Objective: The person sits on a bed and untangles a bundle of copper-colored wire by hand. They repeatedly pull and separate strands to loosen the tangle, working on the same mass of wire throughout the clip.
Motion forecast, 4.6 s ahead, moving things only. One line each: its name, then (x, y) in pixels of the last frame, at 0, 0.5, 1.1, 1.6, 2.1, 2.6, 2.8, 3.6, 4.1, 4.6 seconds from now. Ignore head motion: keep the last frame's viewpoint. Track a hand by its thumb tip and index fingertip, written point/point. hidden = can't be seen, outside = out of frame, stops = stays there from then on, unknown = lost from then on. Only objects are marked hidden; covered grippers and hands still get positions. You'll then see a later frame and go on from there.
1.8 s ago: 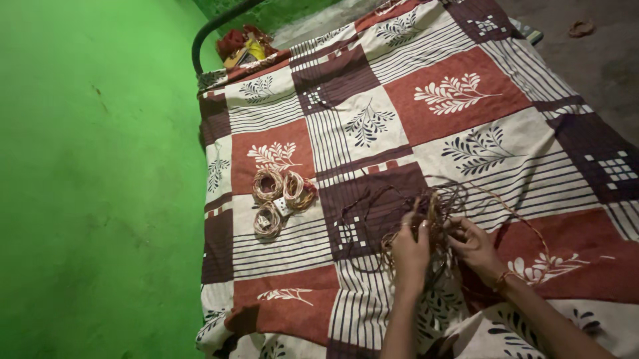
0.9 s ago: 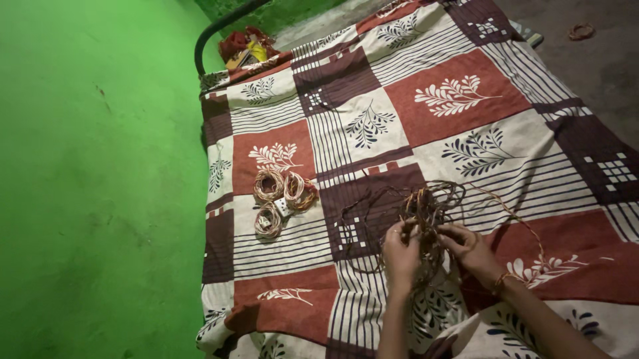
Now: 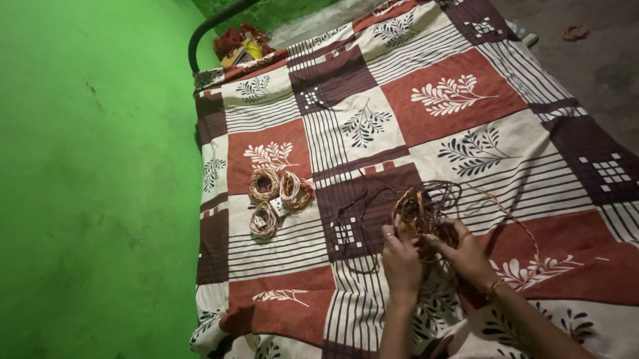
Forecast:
left hand: (403, 224)/(402, 229) (417, 238)/(415, 230) (424, 230)/(414, 223) (419, 229)/(417, 227) (410, 227)/(412, 223) (417, 237)/(420, 234) (426, 240)/(424, 229) (387, 222)/(397, 218) (434, 232)/(424, 229) (395, 221)/(398, 220)
right hand: (431, 239)/(437, 227) (438, 238)/(439, 224) (437, 238)/(439, 226) (437, 239)/(440, 225) (445, 237)/(449, 225) (449, 240)/(452, 227) (452, 240)/(454, 225) (455, 241)/(461, 228) (453, 240)/(457, 223) (454, 243)/(465, 223)

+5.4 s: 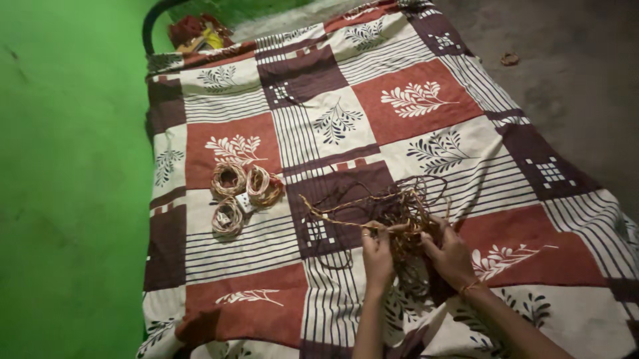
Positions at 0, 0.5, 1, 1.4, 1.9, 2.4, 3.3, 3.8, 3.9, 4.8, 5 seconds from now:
left hand: (381, 225)/(384, 224) (362, 224)/(368, 218) (428, 267)/(412, 230) (396, 232)/(402, 225) (365, 232)/(372, 227) (406, 242)/(384, 219) (362, 235)/(362, 225) (407, 241)/(397, 223) (406, 240)/(395, 223) (402, 244)/(395, 228) (404, 250)/(401, 232)
right hand: (424, 235)/(430, 218) (427, 232)/(434, 213) (428, 230)/(435, 208) (429, 230)/(435, 209) (434, 225)/(438, 207) (427, 232)/(437, 211) (434, 230)/(439, 213) (429, 232)/(432, 216) stops

